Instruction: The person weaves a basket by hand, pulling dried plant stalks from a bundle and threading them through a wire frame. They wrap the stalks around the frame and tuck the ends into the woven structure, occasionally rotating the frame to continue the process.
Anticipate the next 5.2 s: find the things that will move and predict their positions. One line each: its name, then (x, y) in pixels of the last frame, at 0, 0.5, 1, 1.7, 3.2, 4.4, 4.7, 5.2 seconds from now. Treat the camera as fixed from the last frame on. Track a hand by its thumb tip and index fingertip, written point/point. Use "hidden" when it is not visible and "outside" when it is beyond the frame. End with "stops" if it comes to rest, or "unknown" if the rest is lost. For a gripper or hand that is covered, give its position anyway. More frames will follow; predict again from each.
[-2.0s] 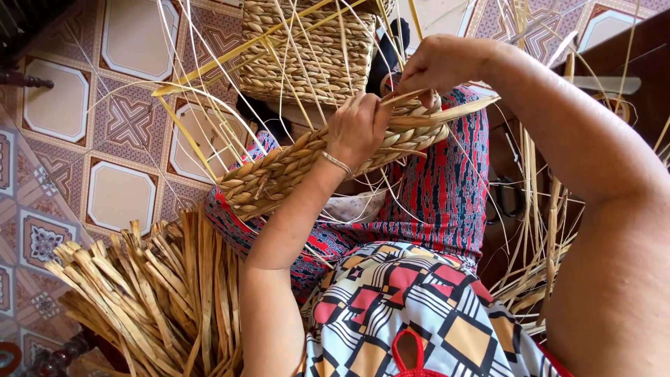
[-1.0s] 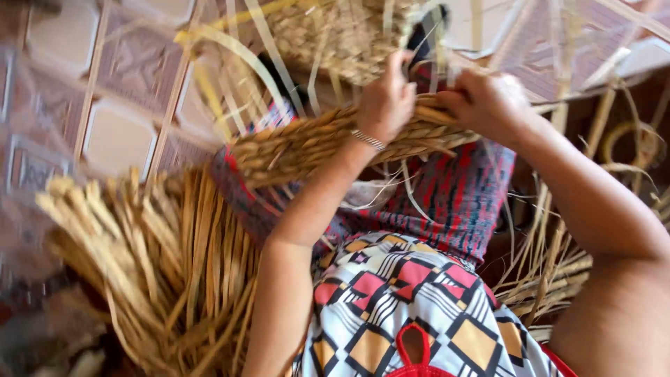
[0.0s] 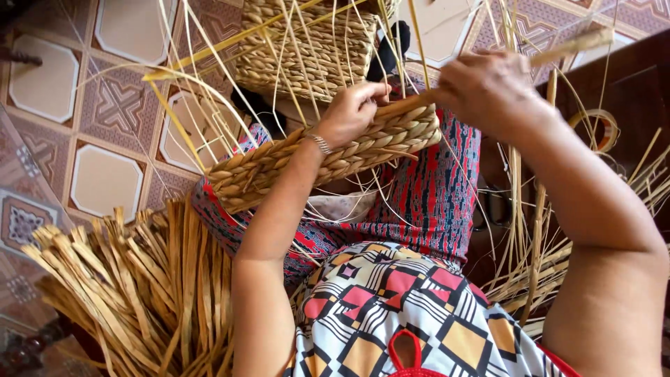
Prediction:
left hand: (378, 103)/(389, 89) (394, 122)/(388, 115) (379, 92)/(376, 98) (377, 102)/(373, 96) (399, 104)/(389, 97) (398, 91)/(400, 82) (408, 106)/(414, 99) (406, 85)/(394, 67)
right hand: (430, 100)/(447, 95) (405, 73)/(424, 63) (448, 80)/(469, 71) (402, 101)/(432, 85) (427, 92)/(433, 86) (479, 129)/(497, 116) (523, 80)/(556, 62) (438, 107)/(444, 111)

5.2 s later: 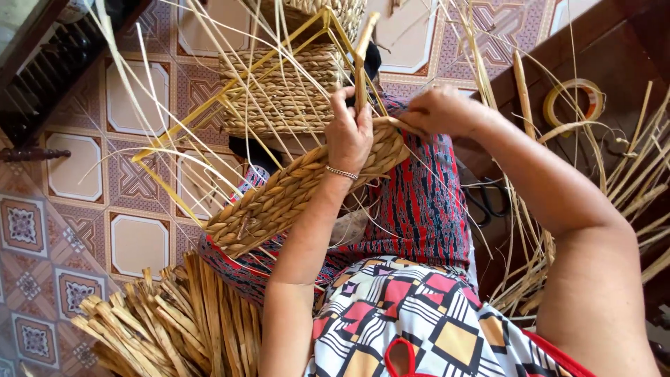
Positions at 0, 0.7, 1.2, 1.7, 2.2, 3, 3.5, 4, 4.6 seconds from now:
partly woven basket on yellow wire frame: (288, 168) (288, 172) (290, 179) (281, 178) (279, 178) (286, 173) (281, 163) (275, 172) (297, 167)
long pale tapering stalk: hidden (422, 5) (339, 9) (261, 50) (406, 65) (441, 64) (460, 71) (455, 89) (455, 89)
thin brown stalk: hidden (406, 128) (422, 139) (432, 124) (432, 109) (499, 93) (496, 100) (483, 108) (483, 108)
left hand: (367, 103)/(352, 90) (380, 117)/(371, 127) (369, 125)/(372, 126) (358, 106)/(352, 119) (339, 98)/(332, 112) (337, 91)/(330, 108) (344, 91)/(337, 106) (346, 103)/(330, 83) (453, 159)/(456, 159)
right hand: (404, 116)/(411, 118) (371, 104)/(378, 97) (403, 104)/(398, 101) (408, 60)/(398, 74) (470, 10)/(451, 17) (587, 183)/(592, 192) outside unknown

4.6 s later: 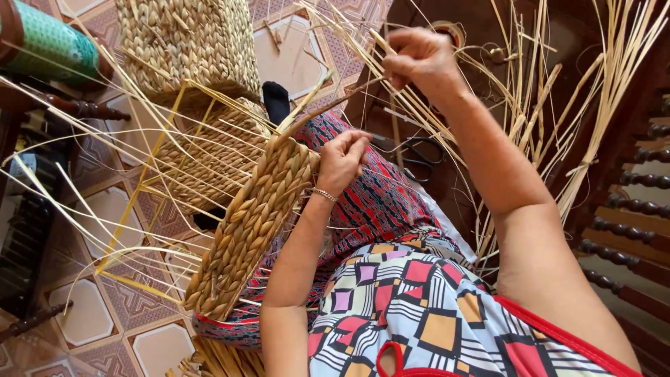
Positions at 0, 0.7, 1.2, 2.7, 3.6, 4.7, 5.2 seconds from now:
partly woven basket on yellow wire frame: (230, 215) (234, 212) (231, 204) (230, 216) (230, 223) (274, 194) (268, 192)
tied bundle of dried stalks: (215, 363) (215, 363) (215, 363) (215, 363) (215, 363) (215, 363) outside
long pale tapering stalk: (304, 105) (242, 111) (279, 105) (187, 332) (250, 277) (334, 207) (330, 197)
thin brown stalk: (330, 107) (331, 99) hidden hidden hidden (274, 129) (265, 128)
thin pale binding strip: (396, 120) (432, 75) (381, 184) (289, 76) (247, 105) hidden hidden
left hand: (367, 141)/(372, 139) (314, 121)/(303, 109) (276, 116)/(276, 114) (263, 166)/(268, 166) (256, 119)/(239, 107) (185, 278)/(171, 282) (228, 363)/(228, 361)
right hand: (390, 56)/(389, 47) (426, 46)/(425, 46) (307, 119)/(305, 119) (282, 115)/(280, 113) (275, 120)/(272, 126) (322, 67)/(328, 60) (314, 65)/(317, 58)

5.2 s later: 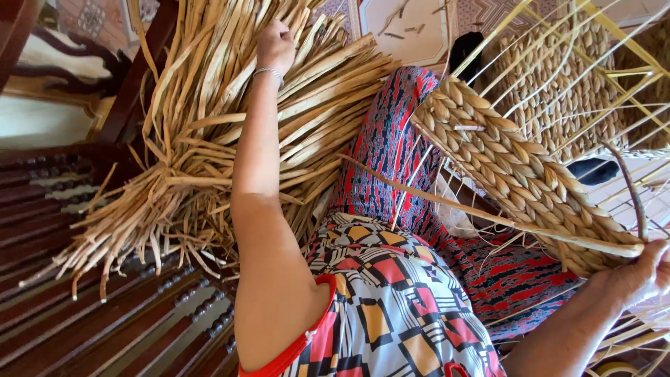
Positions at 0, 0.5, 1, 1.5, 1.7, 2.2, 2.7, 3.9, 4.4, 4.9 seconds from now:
partly woven basket on yellow wire frame: (534, 162) (508, 142) (521, 152) (545, 159) (547, 157) (555, 156) (550, 155) (530, 163) (548, 145) (554, 147)
tied bundle of dried stalks: (220, 120) (195, 118) (207, 108) (201, 110) (201, 112) (137, 90) (405, 97) stops
long pale tapering stalk: (487, 216) (457, 200) (470, 209) (494, 218) (498, 214) (504, 211) (501, 213) (487, 208) (516, 208) (516, 208)
thin brown stalk: (631, 188) (592, 159) (615, 172) (645, 181) (648, 176) hidden hidden (625, 171) (635, 141) hidden
thick golden stalk: hidden hidden hidden hidden hidden hidden hidden (514, 96) (654, 219) outside
left hand: (289, 39)/(293, 39) outside (238, 44)/(205, 24) (222, 94)/(171, 80) (214, 101)/(190, 86) (106, 47)/(69, 26) (262, 173)/(259, 175) (498, 95)/(500, 92) (654, 216)/outside (659, 222)/(652, 219)
right hand: (663, 245)/(664, 247) (634, 206)/(632, 219) (649, 231)/(647, 242) outside/(658, 232) outside/(651, 216) outside/(661, 215) outside/(662, 214) (669, 236)/outside (669, 235)/outside outside

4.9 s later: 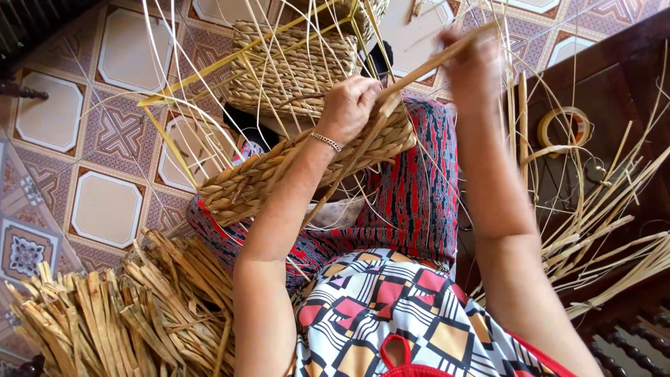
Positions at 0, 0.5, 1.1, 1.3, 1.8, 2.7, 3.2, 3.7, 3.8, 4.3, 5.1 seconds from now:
partly woven basket on yellow wire frame: (288, 147) (289, 155) (291, 155) (289, 157) (296, 158) (296, 157) (287, 155) stops
long pale tapering stalk: (351, 162) (351, 162) (351, 162) (351, 162) (351, 162) (368, 218) (273, 166) (298, 163) (301, 164) (296, 165) (259, 214)
thick golden stalk: (434, 63) (463, 78) (499, 98) (408, 96) (320, 152) (296, 138) (260, 137) (309, 153) (319, 156) (363, 171) (333, 187)
left hand: (380, 91)/(380, 92) (382, 100)/(386, 98) (382, 100)/(377, 104) (357, 106)/(355, 114) (256, 205)/(250, 208) (409, 137)/(417, 106) (328, 92)/(337, 92) (364, 133)/(361, 128) (364, 120)/(362, 119) (357, 126)/(368, 124) (323, 153)/(327, 144)
right hand: (478, 36)/(465, 37) (487, 44)/(483, 45) (407, 101)/(400, 90) (418, 97)/(422, 90) (403, 96)/(407, 92) (422, 139)/(419, 133) (380, 110)/(372, 90) (382, 103)/(389, 104) (383, 104)/(387, 104) (378, 105)/(376, 101) (366, 100)/(377, 110)

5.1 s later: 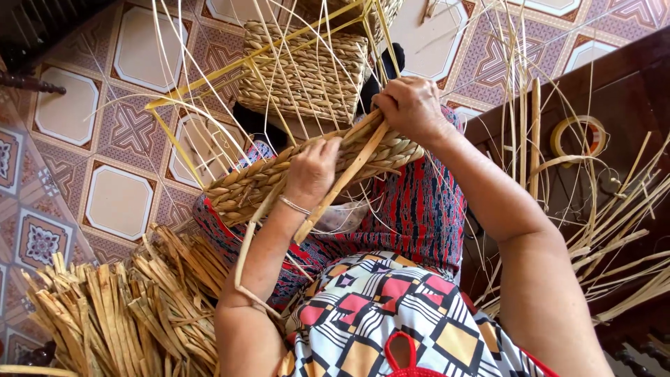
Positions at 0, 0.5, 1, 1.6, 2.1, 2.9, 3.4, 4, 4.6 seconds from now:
long pale tapering stalk: (267, 204) (255, 197) (241, 208) (262, 229) (340, 171) (353, 134) (182, 95) (276, 172) hidden
thick golden stalk: (340, 180) (352, 179) (295, 85) (294, 71) (304, 130) (305, 142) (279, 168) (333, 217) (333, 179)
left hand: (332, 145)/(336, 137) (368, 181)/(364, 146) (318, 122)/(321, 86) (351, 110)/(358, 111) (333, 129)/(325, 112) (333, 152)/(333, 143) (339, 117)/(338, 112) (360, 154)/(360, 148) (318, 135)/(305, 108)
right hand: (376, 92)/(388, 103) (372, 93)/(367, 89) (374, 110)/(375, 100) (375, 103)/(375, 98) (367, 114)/(368, 113) (359, 106)/(350, 101) (358, 111)/(359, 104) (351, 111)/(350, 105) (352, 121)/(351, 117)

